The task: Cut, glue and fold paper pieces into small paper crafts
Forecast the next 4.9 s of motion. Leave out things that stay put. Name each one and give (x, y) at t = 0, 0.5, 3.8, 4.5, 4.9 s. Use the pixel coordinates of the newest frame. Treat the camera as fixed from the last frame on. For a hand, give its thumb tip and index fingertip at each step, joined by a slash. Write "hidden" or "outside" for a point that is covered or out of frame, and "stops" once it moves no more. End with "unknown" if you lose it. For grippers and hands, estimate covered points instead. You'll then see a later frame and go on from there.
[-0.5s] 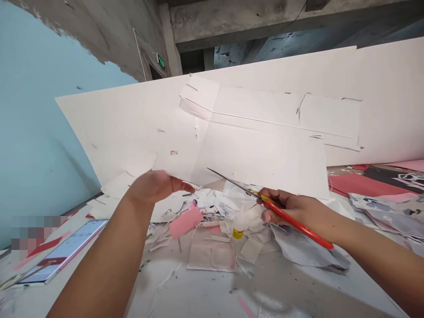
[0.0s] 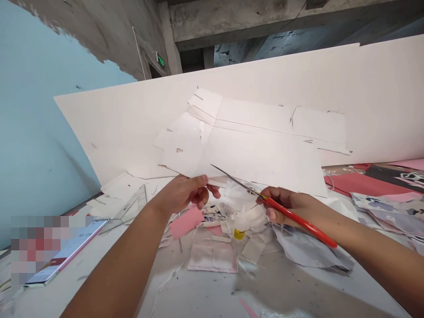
large white cardboard sheet: (248, 148) (264, 161) (155, 172) (155, 173) (148, 173)
scissors with red and yellow handles: (268, 201) (267, 204) hidden (259, 216) (259, 215)
left hand: (207, 177)/(214, 192) (202, 172)/(202, 185) (216, 181)/(223, 199) stops
right hand: (258, 210)/(265, 210) (270, 215)/(256, 217) unknown

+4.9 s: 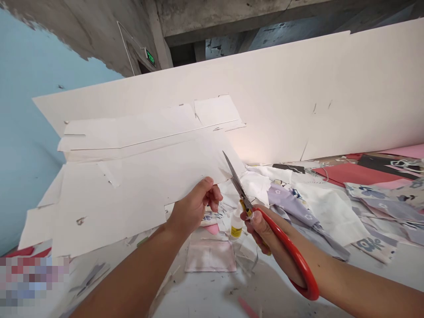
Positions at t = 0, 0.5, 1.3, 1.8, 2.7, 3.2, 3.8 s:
large white cardboard sheet: (132, 175) (130, 172) (133, 177) (136, 178) (134, 202) (138, 206) (139, 202)
left hand: (210, 178)/(218, 198) (204, 174)/(211, 193) (210, 178)/(218, 199) (212, 182)/(216, 204) (218, 186)/(225, 210) (216, 187)/(221, 209) (217, 187)/(221, 212)
right hand: (250, 207)/(258, 234) (250, 208)/(260, 237) (250, 205)/(256, 233) (251, 209)/(260, 237) (252, 206)/(268, 233) (253, 208)/(260, 232) (250, 204)/(256, 231)

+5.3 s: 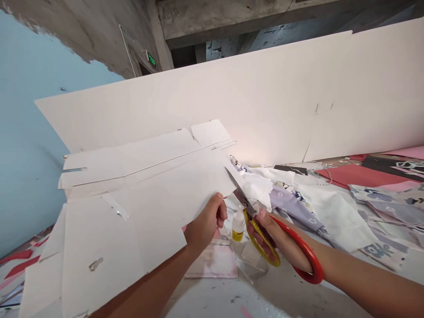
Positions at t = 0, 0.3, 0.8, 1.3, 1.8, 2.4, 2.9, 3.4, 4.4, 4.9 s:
large white cardboard sheet: (136, 212) (136, 212) (140, 213) (138, 216) (139, 202) (127, 184) (155, 152) (190, 155) stops
scissors with red and yellow handles: hidden (255, 217) (258, 222) (259, 224) (253, 228) (255, 234) hidden hidden (281, 213) (281, 212)
left hand: (219, 193)/(221, 217) (220, 194)/(224, 220) (223, 197)/(228, 225) (224, 199)/(229, 227) (218, 196)/(222, 222) (200, 177)/(201, 199) (186, 173)/(177, 192) (194, 188)/(181, 201) (197, 192)/(186, 204) (198, 191)/(187, 203)

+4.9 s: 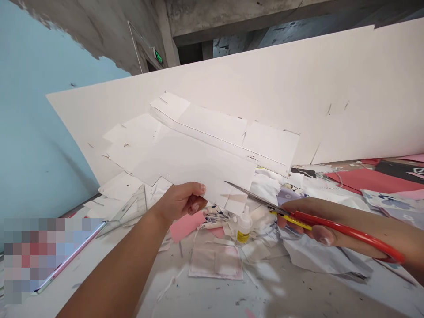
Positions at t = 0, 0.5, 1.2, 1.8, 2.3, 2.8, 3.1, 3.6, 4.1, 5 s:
large white cardboard sheet: (200, 155) (196, 153) (193, 147) (203, 136) (208, 143) (191, 187) (191, 187) (191, 187) (198, 181) (200, 198)
scissors with red and yellow handles: (291, 216) (289, 218) (284, 218) (273, 214) (270, 216) (278, 201) (277, 197) (280, 197) (281, 194) (277, 203)
small cardboard square: hidden hidden hidden (231, 193) (215, 184) (217, 187) (220, 194) (219, 194) (210, 195) (199, 180)
left hand: (204, 189)/(192, 201) (203, 191)/(190, 203) (201, 190)/(189, 202) (231, 188)/(225, 207) (215, 180)/(209, 193) (216, 187)/(213, 192) (219, 188)/(217, 199) (219, 188)/(218, 196) (214, 191)/(224, 182) (203, 182)/(201, 173)
right hand: (297, 225)/(292, 233) (285, 224)/(309, 235) (276, 227)/(307, 232) (260, 221)/(287, 231) (273, 236)/(276, 238) (276, 206)/(277, 216) (274, 200)/(287, 217) (278, 193)/(269, 205) (268, 195)/(278, 207) (277, 209)/(284, 212)

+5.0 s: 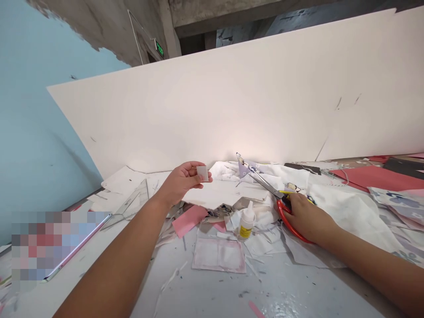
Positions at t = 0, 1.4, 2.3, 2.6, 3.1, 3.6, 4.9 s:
small cardboard square: (203, 174) (244, 265) (253, 256) (254, 248) (244, 239) (237, 243) (240, 249)
pale pink folded paper pouch: (219, 254) (223, 256) (219, 243) (225, 249) (227, 253) (226, 252) (226, 258)
left hand: (207, 176)/(205, 168) (205, 252)/(201, 254) (200, 244)/(196, 238) (208, 246)/(208, 243) (210, 245)/(209, 241) (211, 243)/(211, 238) (213, 246)/(213, 240)
right hand: (281, 205)/(288, 208) (254, 268)/(250, 275) (254, 255)/(250, 263) (256, 252)/(246, 251) (251, 241)/(244, 231) (246, 246)/(237, 233) (245, 249)/(236, 239)

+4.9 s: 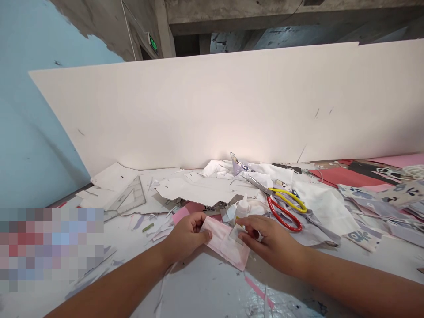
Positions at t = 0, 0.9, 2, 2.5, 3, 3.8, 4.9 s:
small cardboard square: (237, 234) (238, 235) (231, 242) (231, 241) (227, 237) (225, 243) (228, 246)
pale pink folded paper pouch: (225, 243) (226, 243) (225, 234) (227, 234) (221, 230) (222, 234) (226, 236)
left hand: (214, 233)/(213, 229) (215, 229)/(212, 227) (238, 260)/(234, 229) (237, 260)/(234, 228) (235, 250)/(228, 224) (234, 262)/(233, 225) (237, 263)/(237, 229)
right hand: (242, 234)/(234, 226) (240, 227)/(240, 233) (234, 232)/(244, 242) (236, 231)/(245, 244) (239, 236)/(233, 232) (235, 247)/(229, 239) (233, 245)/(234, 240)

